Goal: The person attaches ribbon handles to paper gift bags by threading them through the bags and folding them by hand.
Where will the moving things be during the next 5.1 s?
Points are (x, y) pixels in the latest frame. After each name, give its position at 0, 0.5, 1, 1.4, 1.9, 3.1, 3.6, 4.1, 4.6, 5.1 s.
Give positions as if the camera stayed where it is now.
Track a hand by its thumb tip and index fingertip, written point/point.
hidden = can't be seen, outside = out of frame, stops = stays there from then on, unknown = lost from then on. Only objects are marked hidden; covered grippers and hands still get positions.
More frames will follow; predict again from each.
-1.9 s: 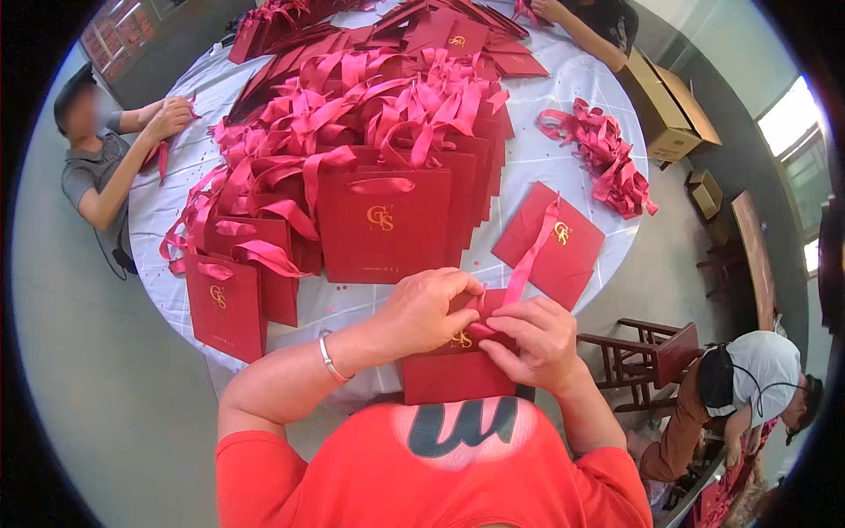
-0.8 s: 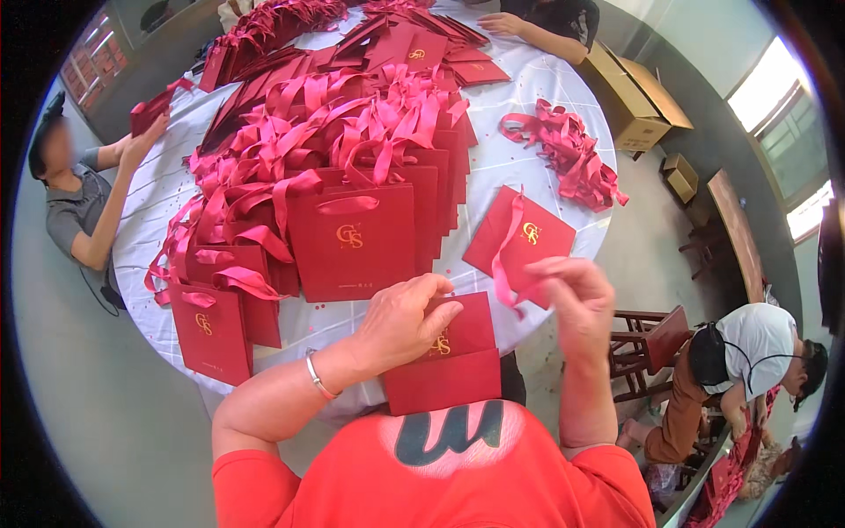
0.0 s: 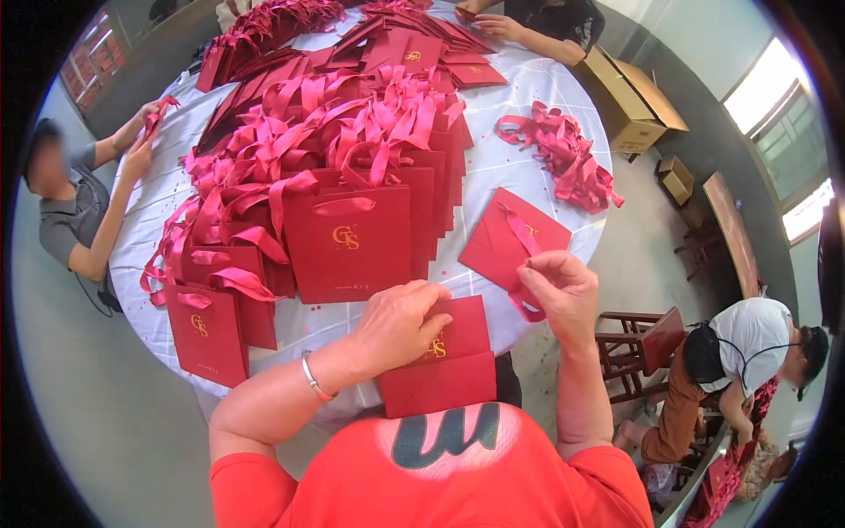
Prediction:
red paper gift bag with gold logo: (436, 355) (434, 358) (437, 358) (431, 362) (431, 362) (434, 369) (438, 377) (441, 374) stops
pink satin ribbon: (526, 297) (493, 276) (589, 305) hidden hidden hidden (476, 349) (470, 325) (470, 334) (487, 346)
left hand: (442, 319)/(441, 299) (442, 321)/(441, 300) (449, 318)/(442, 302) (445, 322)/(454, 312) (439, 319)/(448, 317) (440, 324)/(445, 312) (451, 341)/(451, 325) (454, 340)/(451, 325) (451, 329)/(447, 314) (455, 326)/(443, 313)
right hand: (522, 275)/(528, 263) (514, 203)/(521, 200) (623, 302)/(630, 304) (461, 347)/(469, 340) (471, 338)/(475, 328) (460, 320)/(467, 317) (461, 321)/(452, 321) (462, 234)/(461, 226) (483, 352)/(500, 339) (519, 385)/(511, 355)

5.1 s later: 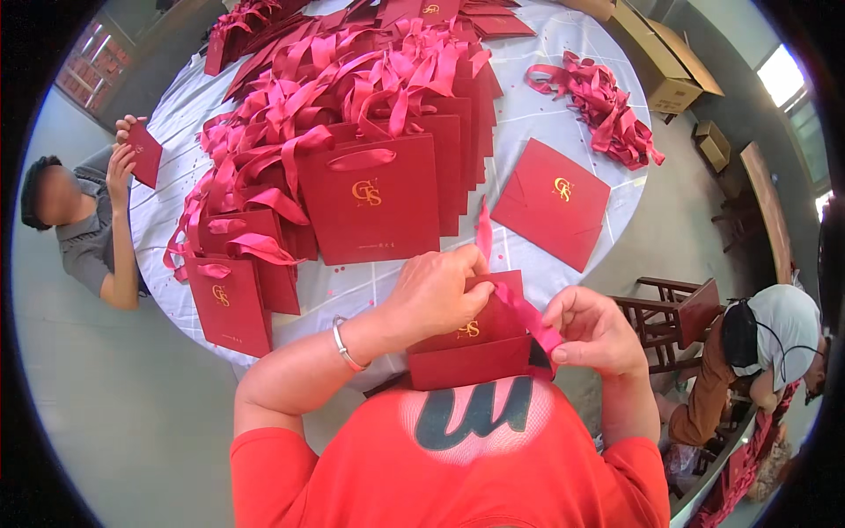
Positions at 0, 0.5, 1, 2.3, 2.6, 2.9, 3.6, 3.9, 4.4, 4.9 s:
red paper gift bag with gold logo: (469, 334) (467, 335) (468, 333) (487, 327) (490, 328) (479, 334) stops
pink satin ribbon: (520, 309) (549, 309) (523, 301) (519, 270) (503, 250) (494, 243) (491, 236) stops
left hand: (487, 286)/(474, 272) (487, 286)/(475, 275) (459, 283)/(477, 272) (442, 289)/(458, 281) (453, 288)/(463, 292) (451, 285)/(462, 290) (454, 297)/(467, 297) (458, 297)/(472, 296) (456, 303)/(470, 298) (458, 307)/(468, 301)
right hand: (553, 354)/(546, 319) (629, 374)/(619, 341) (554, 285)/(553, 275) (521, 267)/(517, 261) (520, 270)/(517, 255) (484, 306)/(489, 283) (496, 280)/(488, 265) (492, 283)/(490, 274) (489, 286)/(486, 278) (485, 288)/(485, 280)

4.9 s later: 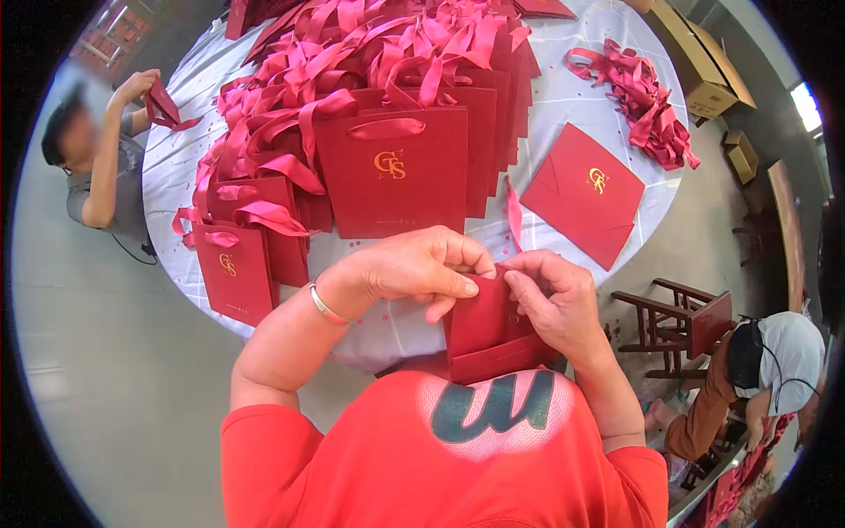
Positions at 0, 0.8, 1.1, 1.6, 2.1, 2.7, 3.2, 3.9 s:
pink satin ribbon: (515, 222) (521, 226) (522, 227) (524, 231) (521, 230) (519, 224) (524, 217) (545, 331)
left hand: (479, 295)/(489, 289) (490, 297)/(479, 288) (472, 300)/(482, 284) (468, 287)/(481, 282) (466, 288)/(480, 287) (464, 282)/(483, 283) (476, 289)/(493, 288) (483, 301)/(474, 281)
right hand: (509, 276)/(509, 268) (514, 280)/(512, 269) (512, 286)/(518, 273) (503, 300)/(509, 295) (502, 299)/(506, 297) (487, 283)/(492, 280) (498, 289)/(503, 279) (489, 282)/(482, 264)

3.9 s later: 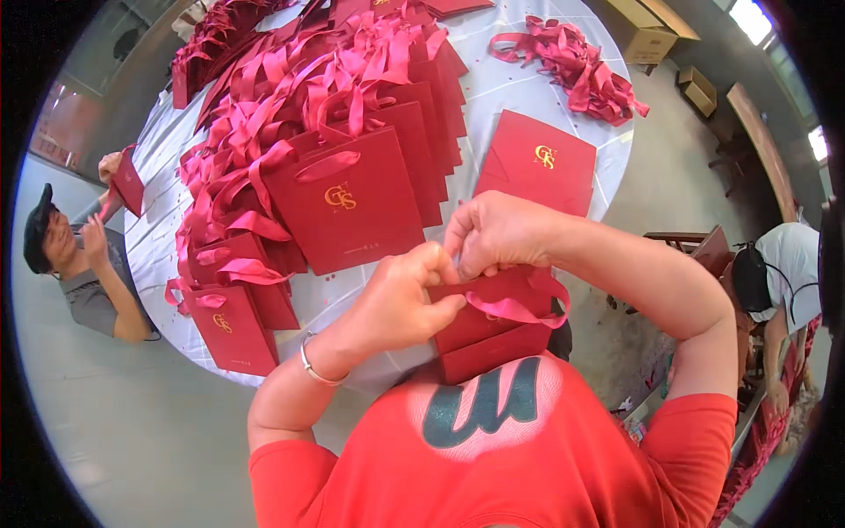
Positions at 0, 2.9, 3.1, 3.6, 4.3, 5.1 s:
pink satin ribbon: (528, 314) (491, 236) (493, 236) stops
left hand: (460, 301)/(446, 284) (459, 289)/(465, 276) (461, 291)/(467, 277) (463, 295)/(471, 278) (467, 300)/(475, 283) (506, 304)/(495, 277)
right hand: (462, 282)/(452, 266) (459, 195)/(467, 199) (460, 193)/(472, 197) (466, 199)/(476, 190) (477, 188)/(478, 188) (459, 187)/(467, 190)

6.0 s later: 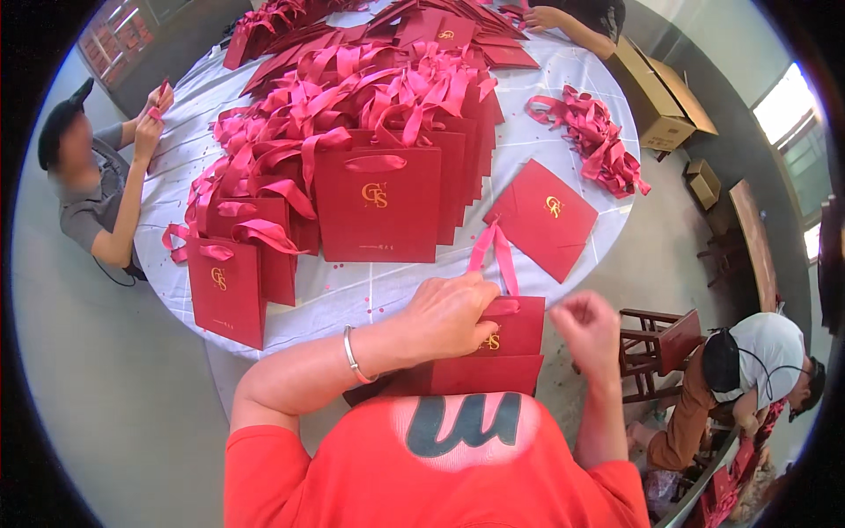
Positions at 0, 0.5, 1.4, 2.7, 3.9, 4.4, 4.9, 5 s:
red paper gift bag with gold logo: (487, 347) (607, 276) (496, 300) (488, 312) stops
pink satin ribbon: (496, 251) (566, 244) (495, 225) (492, 226) (484, 202) (493, 218) (492, 226) (490, 224)
pink satin ribbon: hidden hidden hidden hidden (497, 286) (613, 261) hidden hidden
left hand: (487, 325)/(492, 296) (473, 237)/(477, 230) (474, 278)/(480, 257) (479, 284)/(485, 267) (480, 236)/(485, 243) (488, 285)/(494, 255) (484, 271)/(494, 254) (491, 265)/(501, 257)
right hand: (549, 311)/(559, 308) (625, 309)/(637, 292) (459, 333)/(475, 310) (613, 104)/(617, 99) (485, 234)/(490, 223) (677, 231)/(678, 224) (516, 303)/(523, 294) (516, 308)/(519, 297)

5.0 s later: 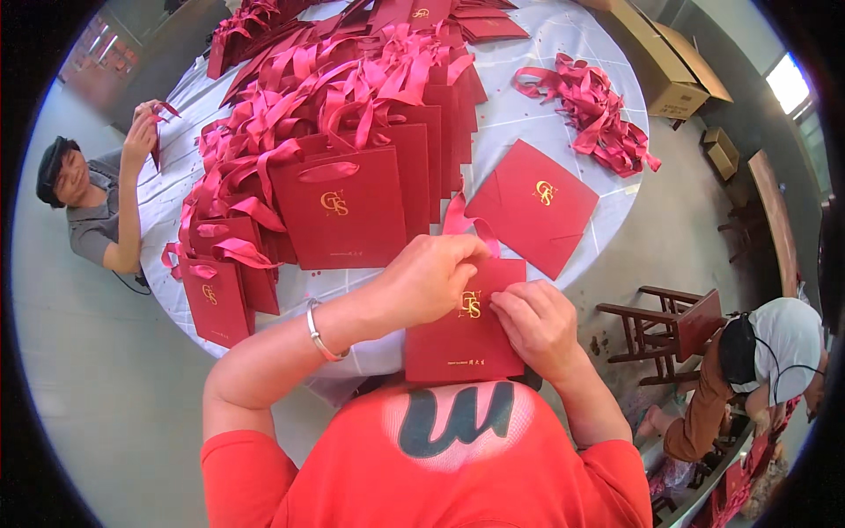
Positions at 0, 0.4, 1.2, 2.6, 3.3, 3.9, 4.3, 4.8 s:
left hand: (470, 264)/(483, 254) (485, 268)/(489, 272) (487, 268)/(493, 274) (488, 286)/(497, 288) (490, 279)/(496, 280) (482, 279)/(500, 283) (480, 284)/(495, 284) (497, 283)/(491, 269)
right hand: (501, 308)/(502, 298) (500, 309)/(500, 298) (517, 276)/(525, 269) (505, 272)/(512, 266) (504, 291)/(516, 285) (507, 278)/(515, 276) (498, 272)/(509, 266) (507, 257)/(499, 248)

